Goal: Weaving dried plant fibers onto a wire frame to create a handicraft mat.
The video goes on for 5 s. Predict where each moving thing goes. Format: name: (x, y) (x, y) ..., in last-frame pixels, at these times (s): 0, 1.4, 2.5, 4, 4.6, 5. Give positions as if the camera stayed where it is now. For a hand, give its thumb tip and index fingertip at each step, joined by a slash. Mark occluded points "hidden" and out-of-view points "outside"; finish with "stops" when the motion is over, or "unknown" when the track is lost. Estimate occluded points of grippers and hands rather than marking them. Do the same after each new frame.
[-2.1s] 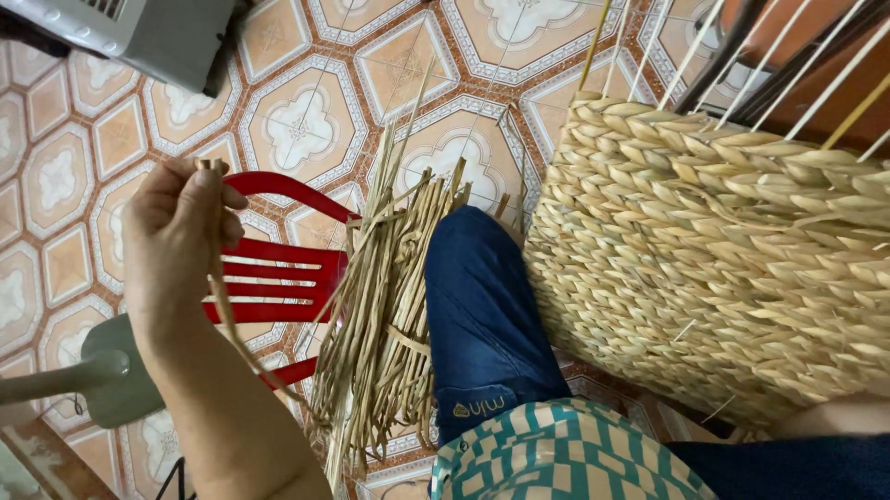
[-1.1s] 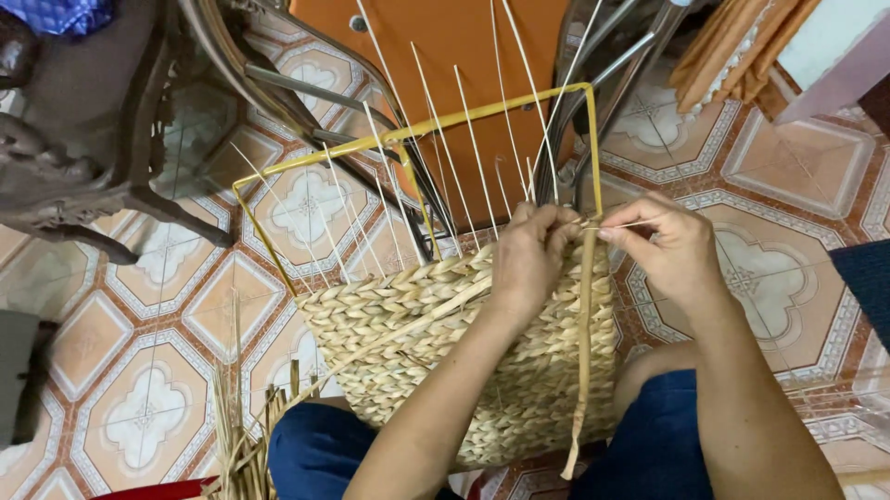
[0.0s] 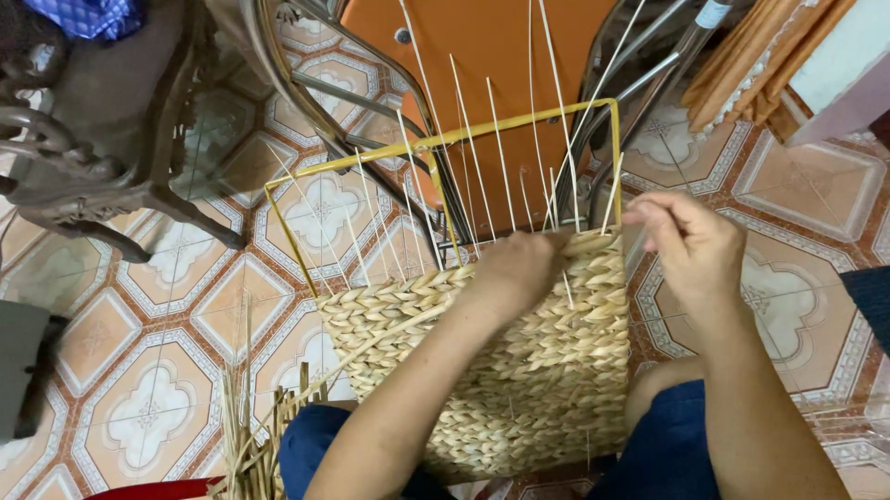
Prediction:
long dried fiber strand: (396, 331) (417, 345) hidden (390, 314) (380, 338) (384, 339)
short dried fiber strand: (577, 242) (472, 259) (419, 265) (483, 165) (541, 274) (459, 232)
left hand: (565, 260)/(562, 242) (552, 262)/(557, 244) (538, 259)/(539, 242) (555, 239)/(536, 192) (521, 260)/(516, 246) (520, 277)/(529, 245)
right hand: (626, 213)/(619, 212) (589, 221)/(589, 218) (591, 220)/(586, 217) (563, 229)/(555, 231) (559, 231)/(560, 229) (568, 232)/(563, 219)

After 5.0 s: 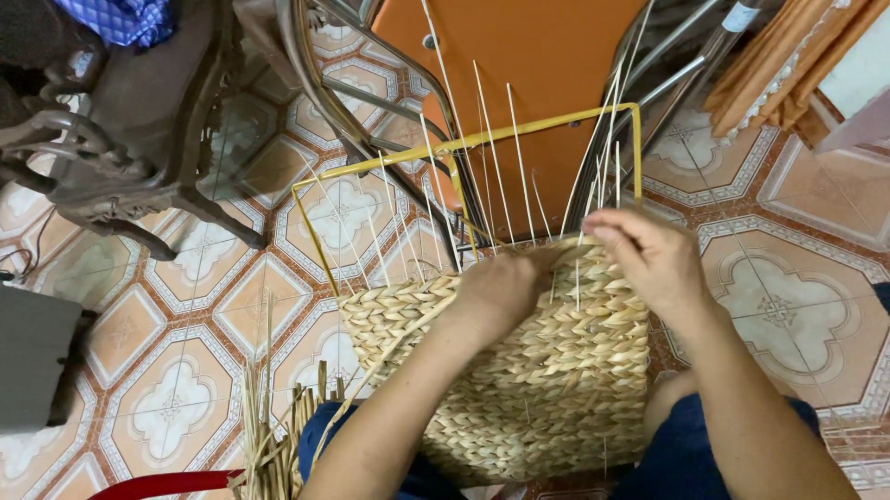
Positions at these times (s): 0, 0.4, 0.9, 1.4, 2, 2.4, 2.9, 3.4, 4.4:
long dried fiber strand: (403, 337) (408, 356) (557, 262) (497, 357) (512, 250) (362, 264) (340, 154) (360, 331) (368, 367)
short dried fiber strand: (480, 233) (514, 211) (601, 168) (455, 250) hidden hidden hidden (529, 310) (491, 321)
left hand: (541, 280)/(550, 247) (559, 254)/(547, 252) (567, 231)/(563, 238) (518, 256)/(527, 238) (526, 279)/(523, 250) (522, 243)/(507, 243) (539, 232)/(546, 232) (507, 260)/(500, 250) (540, 273)/(520, 282)
right hand: (591, 235)/(585, 222) (565, 237)/(567, 235) (588, 233)/(584, 226) (560, 248)/(554, 241) (583, 221)/(574, 212) (537, 243)/(539, 238) (555, 235)/(548, 232) (544, 234)/(547, 231) (545, 248)/(531, 239)

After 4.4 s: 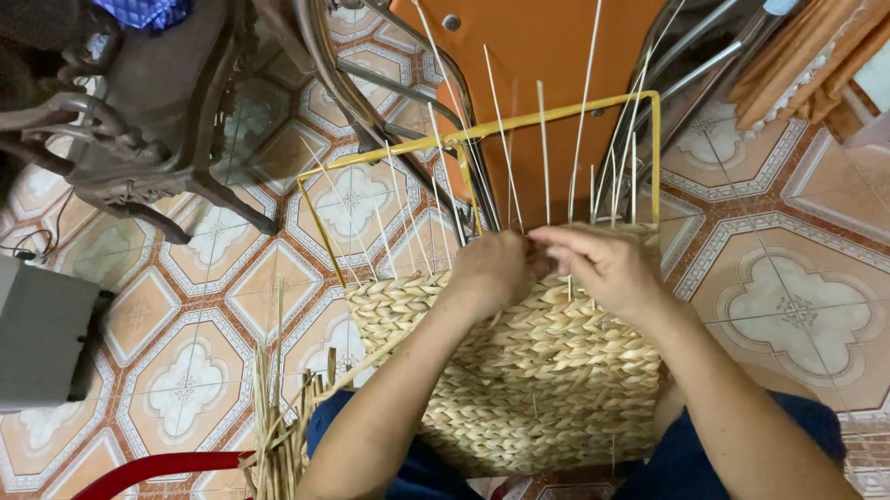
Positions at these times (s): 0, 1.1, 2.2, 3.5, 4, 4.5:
woven mat on yellow wire frame: (501, 303) (509, 303) (508, 301) hidden hidden (520, 337)
long dried fiber strand: (375, 357) (346, 459) (490, 354) stops
short dried fiber strand: (501, 312) (541, 188) (475, 263) stops
left hand: (552, 265)/(530, 275) (546, 251)/(540, 262) (431, 299)/(436, 281) (312, 468)/(307, 469) (314, 474)/(305, 475) (282, 426)/(287, 415)
right hand: (557, 240)/(543, 230) (554, 236)/(547, 230) (608, 208)/(595, 193) unknown

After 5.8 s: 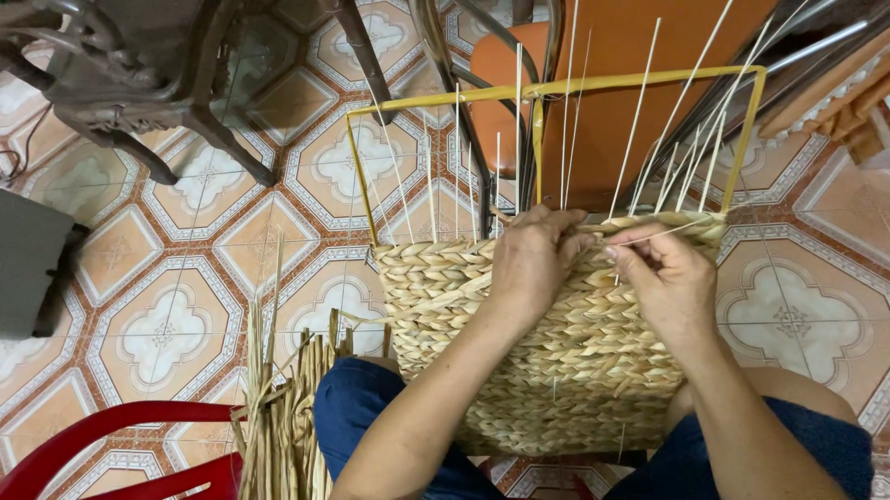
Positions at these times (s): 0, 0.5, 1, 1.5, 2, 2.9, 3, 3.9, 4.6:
long dried fiber strand: (466, 294) (450, 306) (541, 231) (602, 75) (358, 250) (343, 245) (332, 255) (689, 177) (587, 139)
long dried fiber strand: (431, 306) (423, 316) (533, 253) (522, 283) (540, 310) hidden hidden (418, 311) (509, 262)
left hand: (587, 233)/(580, 215) (592, 283)/(580, 215) (534, 236)/(505, 236) (559, 208)/(552, 218) (473, 242)/(474, 224) (501, 207)/(513, 164) (543, 259)/(549, 230) (531, 226)/(532, 215) (503, 214)/(515, 210)
right hand: (616, 245)/(616, 245) (601, 206)/(598, 205) (557, 241)/(555, 222) (581, 218)/(575, 212) (558, 222)/(554, 218) (543, 223)/(544, 218) (551, 213)/(550, 214) (553, 203)/(563, 192) (548, 222)/(540, 210)

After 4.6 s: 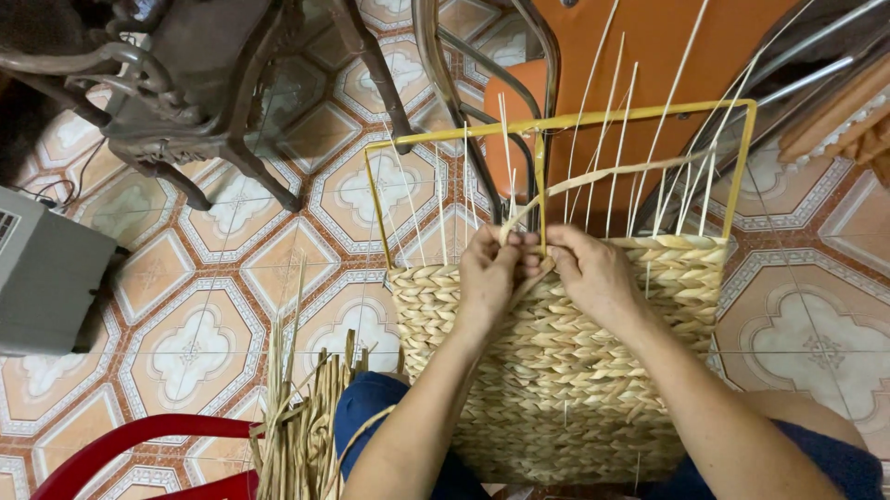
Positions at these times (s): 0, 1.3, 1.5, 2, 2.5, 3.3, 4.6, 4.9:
woven mat on yellow wire frame: (556, 306) (571, 305) stops
long dried fiber strand: (598, 175) (457, 284) (443, 287) (417, 312) (529, 281) (404, 249) (516, 251) (515, 253)
long dried fiber strand: (521, 292) (530, 297) (559, 264) (413, 167) (364, 135) (528, 249) (394, 317) (390, 325)
left hand: (515, 246)/(527, 242) (499, 365)/(493, 327) (573, 313)/(557, 229) (558, 248)/(542, 232) (554, 266)/(557, 259) (516, 240)/(506, 236) (499, 255)/(486, 248) (494, 255)/(482, 252)
right hand: (559, 254)/(551, 242) (581, 245)/(577, 227) (588, 243)/(583, 220) (559, 243)/(557, 236) (563, 243)/(556, 246) (537, 258)/(535, 242) (535, 247)/(531, 236) (541, 239)/(542, 238)

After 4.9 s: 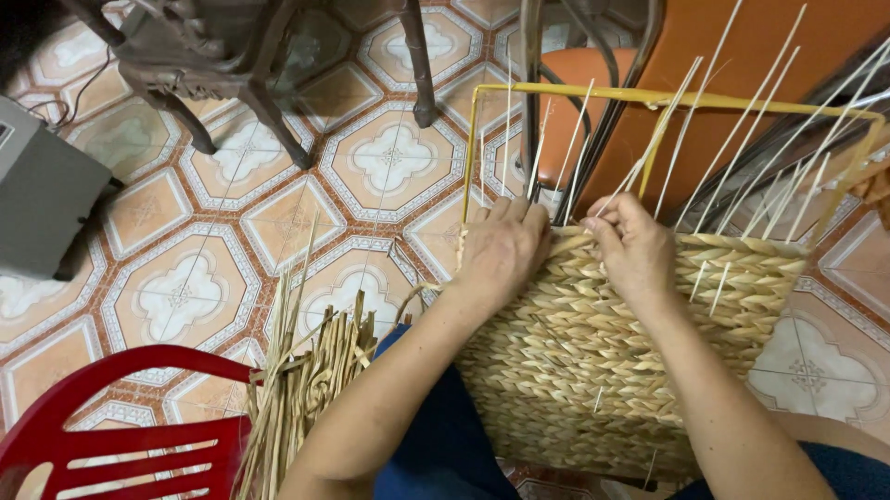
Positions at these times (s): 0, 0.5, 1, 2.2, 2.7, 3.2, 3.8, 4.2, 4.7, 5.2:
woven mat on yellow wire frame: (619, 292) (589, 309) (581, 305) (608, 308) (615, 298) (607, 299) (602, 303) (606, 300) stops
long dried fiber strand: (567, 232) (498, 240) (487, 245) (493, 253) (427, 270) hidden hidden hidden hidden hidden
long dried fiber strand: (424, 289) (486, 277) (475, 275) (483, 278) (440, 299) (415, 314) (422, 288) (397, 207) (452, 88) (438, 227)
long dried fiber strand: hidden hidden hidden (164, 344) (398, 304) (375, 275) (375, 277) (348, 278) (337, 372) (375, 335)
left hand: (544, 231)/(532, 226) (337, 235)/(333, 234) (338, 324)/(331, 326) (305, 222)/(315, 209) (567, 237)/(562, 227) (576, 242)/(564, 234) (531, 270)/(540, 236) (557, 233)/(538, 209) (568, 240)/(566, 232) (509, 272)/(540, 225)
right hand: (590, 223)/(591, 222) (591, 226)/(595, 224) (589, 226)/(590, 225) (591, 230)/(592, 227) (601, 248)/(603, 250) (589, 264)/(594, 266) (585, 219)/(586, 222) (556, 230)/(559, 228) (568, 226)/(555, 222) (577, 220)/(570, 208)

